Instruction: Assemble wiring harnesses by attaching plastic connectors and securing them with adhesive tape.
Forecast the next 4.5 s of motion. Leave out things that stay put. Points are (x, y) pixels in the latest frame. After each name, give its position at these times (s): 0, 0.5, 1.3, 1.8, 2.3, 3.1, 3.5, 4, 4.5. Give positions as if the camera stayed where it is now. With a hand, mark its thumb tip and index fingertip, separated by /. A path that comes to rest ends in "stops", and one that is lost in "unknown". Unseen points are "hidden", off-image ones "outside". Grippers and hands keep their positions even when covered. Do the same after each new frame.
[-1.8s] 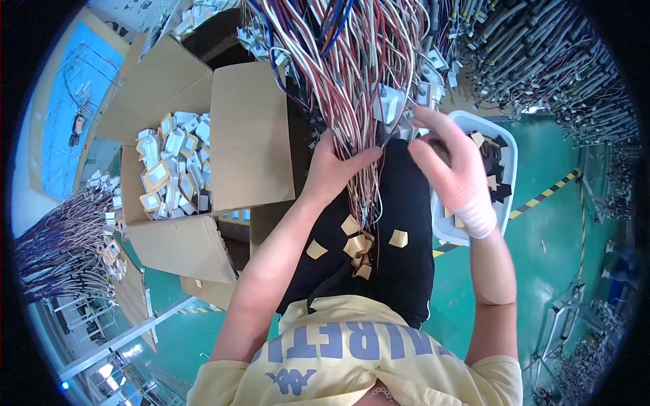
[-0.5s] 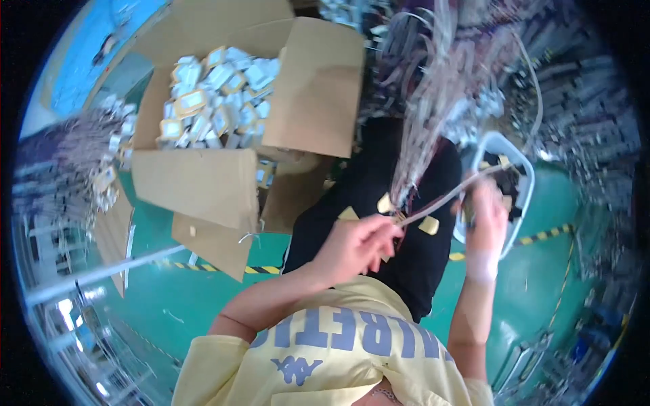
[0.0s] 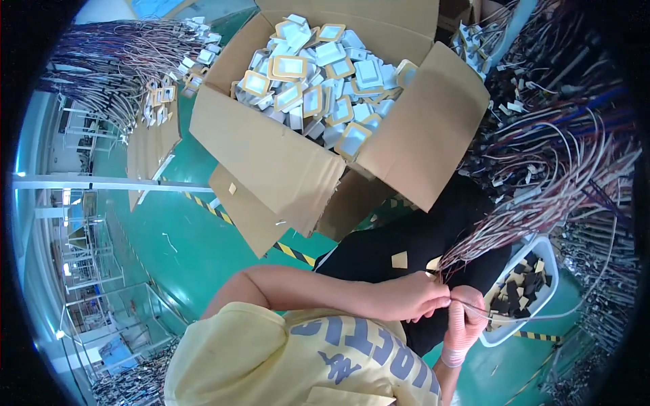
red and white wire pair: (554, 316) (535, 297) (572, 321) (579, 323) (585, 318) (586, 325) (583, 319) (542, 277) (519, 275)
white plastic housing with tan rim: hidden hidden (458, 304) (450, 312) (454, 315) (451, 321) (450, 318) (466, 316) (458, 304)
roll of gray tape: hidden hidden hidden hidden hidden hidden (495, 315) (466, 353) (443, 356)
left hand: (446, 304)/(440, 305) (352, 109)/(337, 113) (433, 320)/(459, 298) (451, 330)/(463, 301) (462, 338)/(473, 302) (455, 345)/(471, 309) (456, 342)/(465, 314) (475, 304)/(480, 302) (463, 320)/(474, 284)
right hand: (451, 304)/(451, 299) (413, 353)/(412, 352) (461, 329)/(460, 328) (494, 327)/(491, 325) (484, 322)/(485, 316) (476, 323)/(482, 318) (487, 320)/(478, 318) (473, 333)/(483, 326) (426, 351)/(430, 349)

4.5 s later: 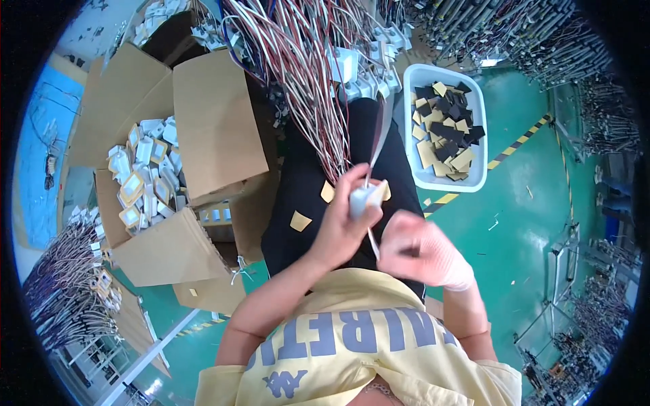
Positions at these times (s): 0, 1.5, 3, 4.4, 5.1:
red and white wire pair: (384, 117) (385, 92) (417, 89) (395, 104) (391, 83)
white plastic housing with tan rim: (366, 199) (375, 144) (405, 153) (384, 168) (373, 141)
roll of gray tape: (408, 250) (373, 229) hidden hidden (426, 126)
left hand: (380, 206)/(366, 169) (341, 229)/(333, 221) (355, 249)/(357, 171) (351, 221)/(353, 221) (363, 178)/(374, 175)
right hand: (382, 263)/(387, 257) (353, 201)/(349, 208) (354, 222)/(354, 218) (383, 206)/(375, 206) (425, 130)/(424, 131)

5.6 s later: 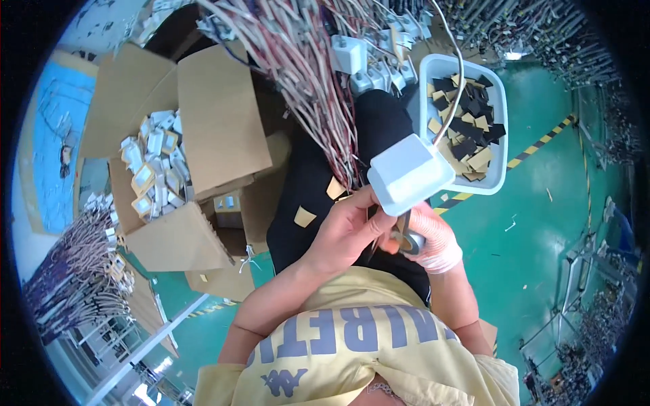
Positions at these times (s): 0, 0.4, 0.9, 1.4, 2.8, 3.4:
red and white wire pair: (459, 86) (438, 89) (429, 88) (417, 85) (374, 119) (384, 115)
white plastic housing with tan rim: (409, 174) (390, 170) (387, 172) (380, 170) (370, 118) (378, 122)
black adhesive foam pad: (402, 221) (386, 221) (381, 220) (375, 218) (355, 209) (364, 223)
roll of gray tape: (410, 243) (422, 231) (410, 241) (412, 245) (379, 238) (379, 244)
left hand: (393, 215)/(401, 212) (377, 221)/(382, 220) (379, 228)/(385, 224) (361, 219)/(378, 212) (349, 224)/(349, 212) (362, 243)/(363, 228)
right hand: (411, 208)/(391, 215) (396, 225)/(400, 225) (389, 221)/(393, 220) (404, 218)/(394, 218) (374, 206)/(368, 214) (359, 220)/(356, 210)

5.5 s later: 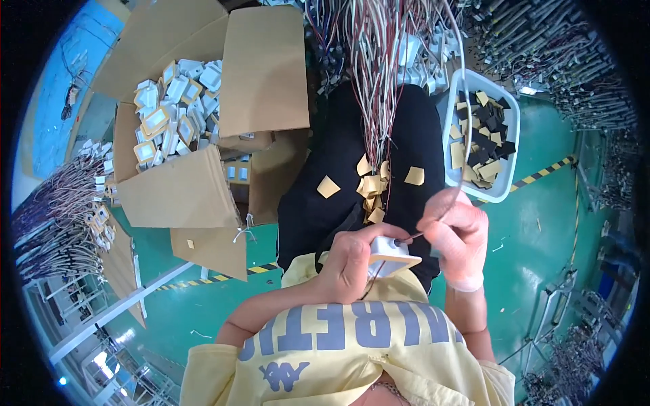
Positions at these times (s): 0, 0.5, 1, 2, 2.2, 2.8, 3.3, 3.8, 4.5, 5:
red and white wire pair: (468, 122) (470, 115) (469, 108) (462, 105) (467, 104) (430, 84) (486, 96) (483, 94) (421, 79) (452, 107)
white plastic housing with tan rim: (390, 255) (386, 251) (391, 251) (391, 245) (384, 237) (374, 200) (386, 224) (387, 221) (363, 183) (380, 195)
black adhesive foam pad: (396, 243) (392, 240) (397, 238) (393, 222) (392, 219) (374, 166) hidden hidden (358, 147) (390, 187)
roll of gray tape: hidden hidden hidden hidden hidden (425, 243) (424, 203) (419, 198) (423, 215) (426, 227)
left hand: (350, 245)/(403, 238) (346, 239)/(402, 240) (365, 235)/(401, 239) (373, 242)/(395, 231) (354, 213)/(395, 220) (332, 160)/(386, 171) (365, 209)/(394, 210) (359, 201)/(395, 206) (305, 141)/(371, 153) (396, 216)/(400, 199)
right hand: (421, 230)/(420, 231) (423, 231)/(421, 230) (400, 240)/(402, 236) (401, 235)/(401, 232) (412, 220)/(404, 212) (417, 213)/(407, 207) (396, 210)/(399, 208) (400, 198)/(403, 202) (362, 238)/(355, 242) (487, 189)/(407, 189)

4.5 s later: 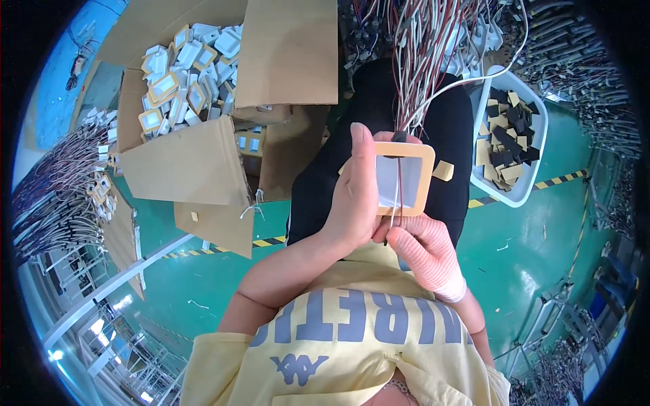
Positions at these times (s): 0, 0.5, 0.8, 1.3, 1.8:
red and white wire pair: (477, 78) (502, 114) (510, 122) (505, 112) (519, 120)
white plastic housing with tan rim: (399, 179) (414, 193) (422, 204) (421, 196) (414, 207)
black adhesive foam pad: (399, 138) (426, 187) (436, 193) (433, 194) (429, 196)
roll of gray tape: (458, 223) (458, 235) (454, 228) (467, 232) (466, 233)
left hand: (343, 123)/(409, 146) (428, 218)/(436, 201) (439, 228)/(441, 211) (439, 231)/(436, 184) (430, 236)/(425, 185)
right hand: (390, 236)/(379, 239) (525, 208)/(441, 190) (492, 220)/(453, 189) (451, 222)/(452, 218) (451, 221)/(452, 219)

